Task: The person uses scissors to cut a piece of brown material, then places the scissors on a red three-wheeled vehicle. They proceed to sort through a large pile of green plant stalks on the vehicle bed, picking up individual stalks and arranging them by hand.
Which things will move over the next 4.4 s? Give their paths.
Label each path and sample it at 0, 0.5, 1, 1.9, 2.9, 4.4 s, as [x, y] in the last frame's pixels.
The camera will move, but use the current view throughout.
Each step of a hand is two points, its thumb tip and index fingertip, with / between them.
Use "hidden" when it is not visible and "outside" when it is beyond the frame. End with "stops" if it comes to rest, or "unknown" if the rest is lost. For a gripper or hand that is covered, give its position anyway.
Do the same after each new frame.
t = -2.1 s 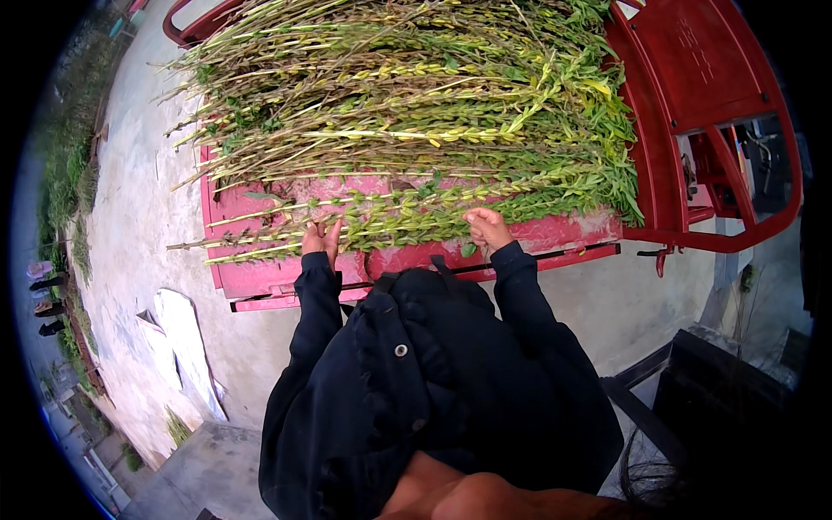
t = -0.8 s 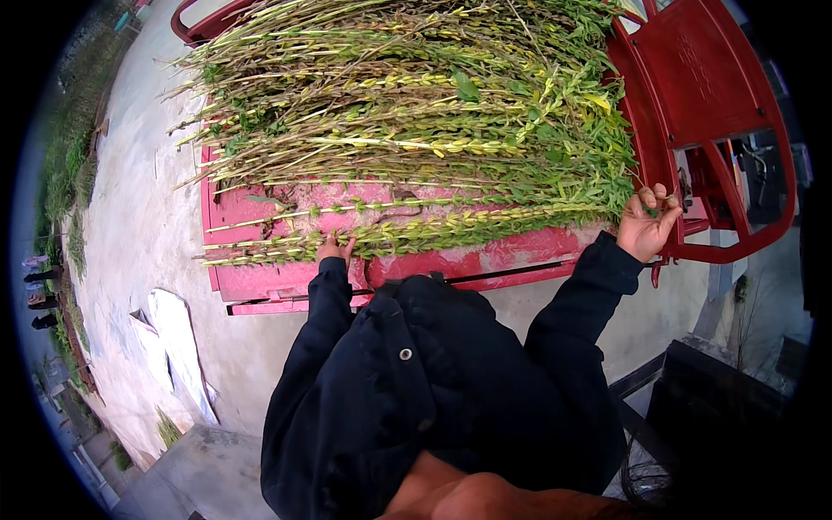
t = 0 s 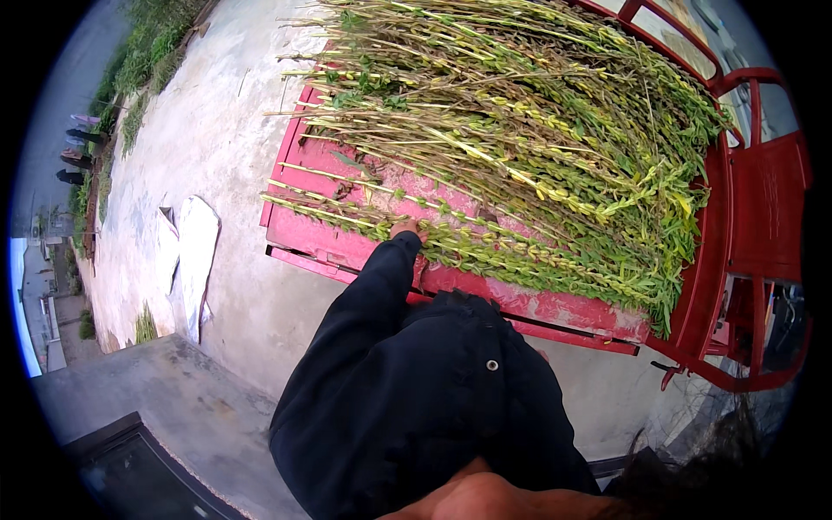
yellow-podded sesame stalk: [526, 120] [526, 120] [526, 120] [505, 122] [511, 1] [516, 130]
left hand: [410, 219]/[411, 223] [418, 228]/[417, 227] [411, 176]/[403, 155] [459, 132]/[468, 117] [463, 130]/[470, 112] [123, 224]/[141, 216]
right hand: [528, 350]/[530, 350] [534, 259]/[542, 245] [548, 186]/[552, 177] [512, 134]/[510, 119] [582, 14]/outside [572, 132]/[599, 115]

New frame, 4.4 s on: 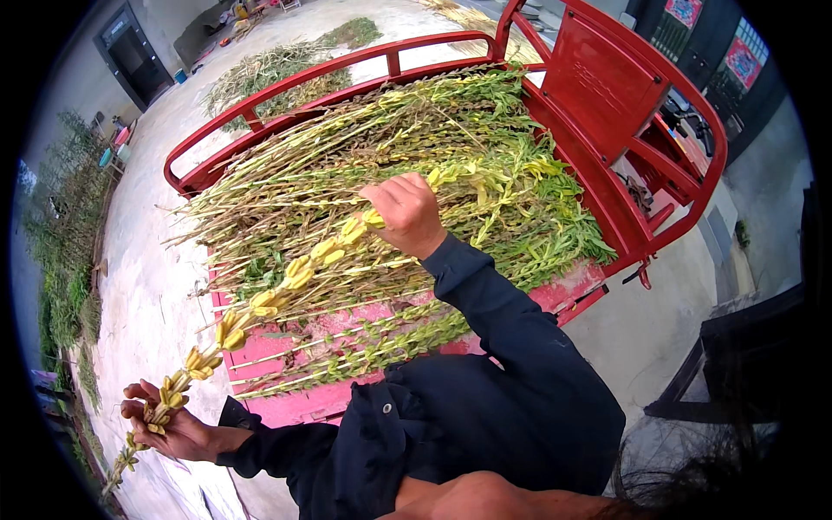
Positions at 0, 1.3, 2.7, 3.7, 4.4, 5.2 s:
yellow-podded sesame stalk: [318, 253] [409, 338] [401, 332] stops
pale thick sesame stalk with leafy tip: hidden hidden [389, 226] [380, 270] [395, 280] [428, 286]
left hand: [140, 432]/[150, 423] [325, 371]/[330, 371] [291, 254]/[295, 254] [330, 272]/[320, 278] [249, 304]/[258, 310] [188, 343]/[190, 342]
right hand: [368, 217]/[371, 193] [455, 320]/[453, 305] [426, 218]/[428, 202] [413, 270]/[406, 244] [426, 274]/[416, 267] [453, 284]/[452, 276]

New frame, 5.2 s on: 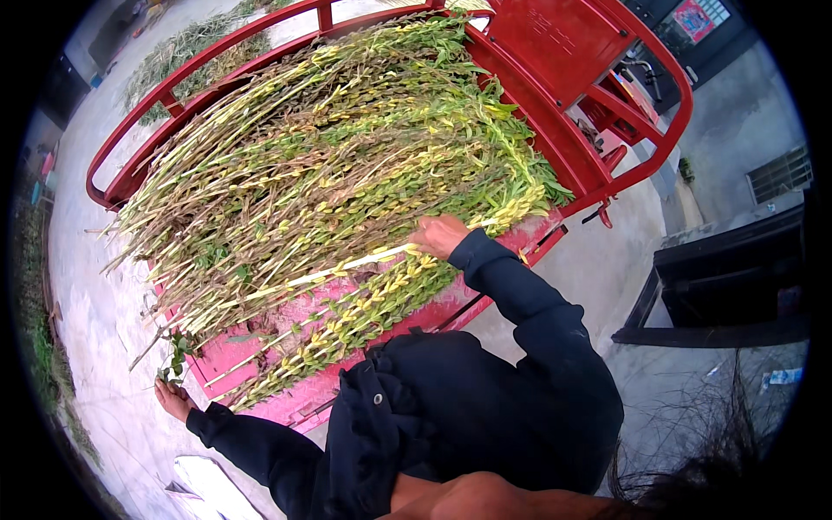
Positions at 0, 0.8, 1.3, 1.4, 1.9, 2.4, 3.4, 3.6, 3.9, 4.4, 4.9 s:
pale thick sesame stalk with leafy tip: [390, 253] [363, 276] [361, 298] [358, 297] [371, 267] [365, 224] [387, 283] [381, 289] [359, 311] [356, 302] [356, 302]
green leafy sprig: [178, 354] [291, 413] [351, 432] [362, 435] stops
left hand: [157, 381]/[159, 379] [295, 396]/[293, 393] [264, 358]/[264, 351] [264, 365]/[264, 359] [250, 378]/[250, 369] [245, 376]/[247, 370] [260, 383]/[263, 381] [266, 380]/[264, 383] [287, 369]/[275, 381] [294, 381]/[281, 389] [267, 330]/[275, 322]
right hand: [423, 249]/[420, 241] [410, 259]/[397, 253] [393, 256]/[388, 239] [433, 209]/[438, 193] [458, 179]/[458, 188] [454, 129]/[451, 119] [482, 238]/[501, 227] [487, 238]/[501, 218] [476, 250]/[469, 232] [364, 255]/[349, 246] [352, 249]/[351, 247]

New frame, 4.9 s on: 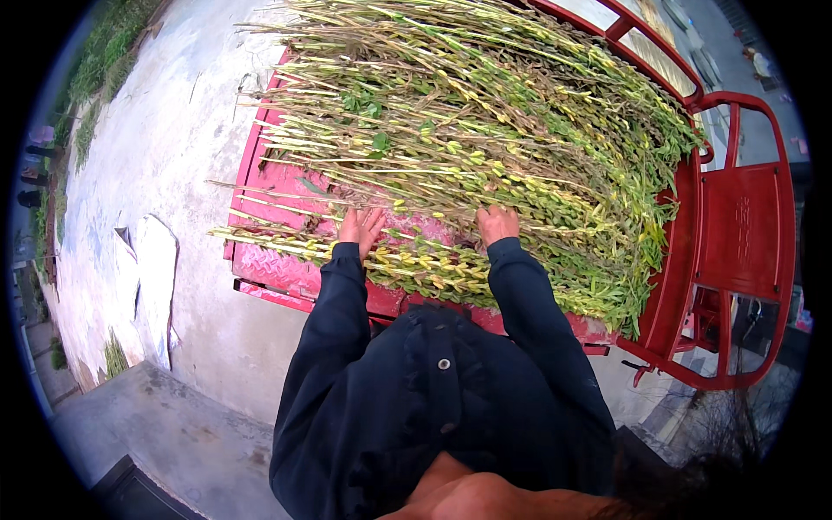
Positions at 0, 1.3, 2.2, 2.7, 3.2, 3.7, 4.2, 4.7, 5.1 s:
long green sesame stalk: hidden hidden hidden [483, 71] [462, 128] [476, 74] stops
leafy green sesame stalk: hidden hidden hidden hidden hidden [512, 38] [519, 71] [531, 85] [531, 85]
left hand: [350, 206]/[359, 204] [371, 185]/[377, 183] [408, 133]/[381, 158] [402, 154]/[373, 169] stops
right hand: [484, 218]/[485, 216] [524, 133]/[522, 113] [485, 188]/[485, 156] [491, 103]/[495, 63] [490, 167]/[487, 150] [502, 73]/[511, 37] [513, 85]/[519, 65] [500, 125]/[499, 108] [505, 84]/[515, 75]

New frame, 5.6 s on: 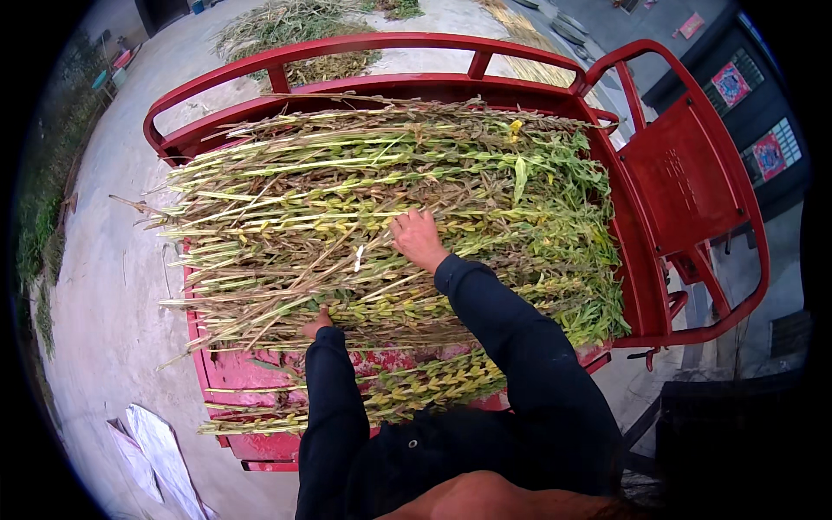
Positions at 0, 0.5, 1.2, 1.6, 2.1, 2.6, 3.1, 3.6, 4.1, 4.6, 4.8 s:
slender pale sesame stalk: hidden [428, 149] [411, 213] [402, 225] [412, 240] [412, 240] [412, 240] [412, 240] hidden hidden hidden
bunch of dry brown stalks: hidden hidden [423, 119] [423, 119] [423, 119] [423, 119] [396, 138] [421, 205] [446, 284] [438, 275] [441, 319]
left hand: [326, 302]/[309, 322] [327, 304]/[311, 323] [308, 313]/[309, 319] [327, 308]/[310, 318] [325, 309]/[311, 319] [321, 308]/[307, 319] [324, 310]/[310, 322] [325, 306]/[311, 319] stops
right hand: [400, 237]/[403, 224] [406, 188]/[408, 152] [419, 226]/[418, 213] [419, 250]/[425, 225] [419, 186]/[410, 164] [404, 196]/[403, 167] [389, 159]/[393, 126] [421, 215]/[418, 201] [432, 293]/[428, 281] [420, 270]/[422, 243] [402, 207]/[405, 187]

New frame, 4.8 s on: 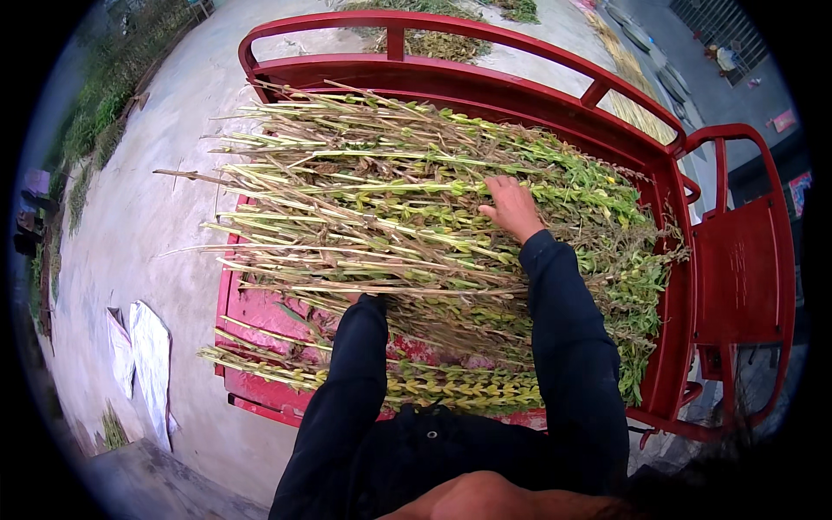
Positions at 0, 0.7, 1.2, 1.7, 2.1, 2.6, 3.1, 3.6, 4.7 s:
green-podded sesame stalk: [468, 188] [619, 91] [597, 382] [523, 387] [527, 441] [430, 399] [416, 381] [446, 387] [446, 387]
yellow-green sesame stalk: hidden hidden hidden hidden hidden [464, 220] [464, 220] [464, 220] [463, 136]
left hand: [370, 271]/[351, 282] [371, 267]/[350, 271] [397, 335]/[380, 310] [335, 429]/[358, 429] [255, 444]/[285, 442] [338, 373]/[346, 369] [319, 360]/[322, 362] [389, 364]/[371, 343] [435, 295]/[442, 279]
right hand: [483, 207]/[492, 188] [601, 105]/[630, 106] [578, 352]/[615, 347] [505, 399]/[538, 371] [652, 380]/[646, 358] [538, 403]/[533, 405] [507, 385]/[501, 394] [529, 368]/[537, 361] [482, 160]/[486, 145]

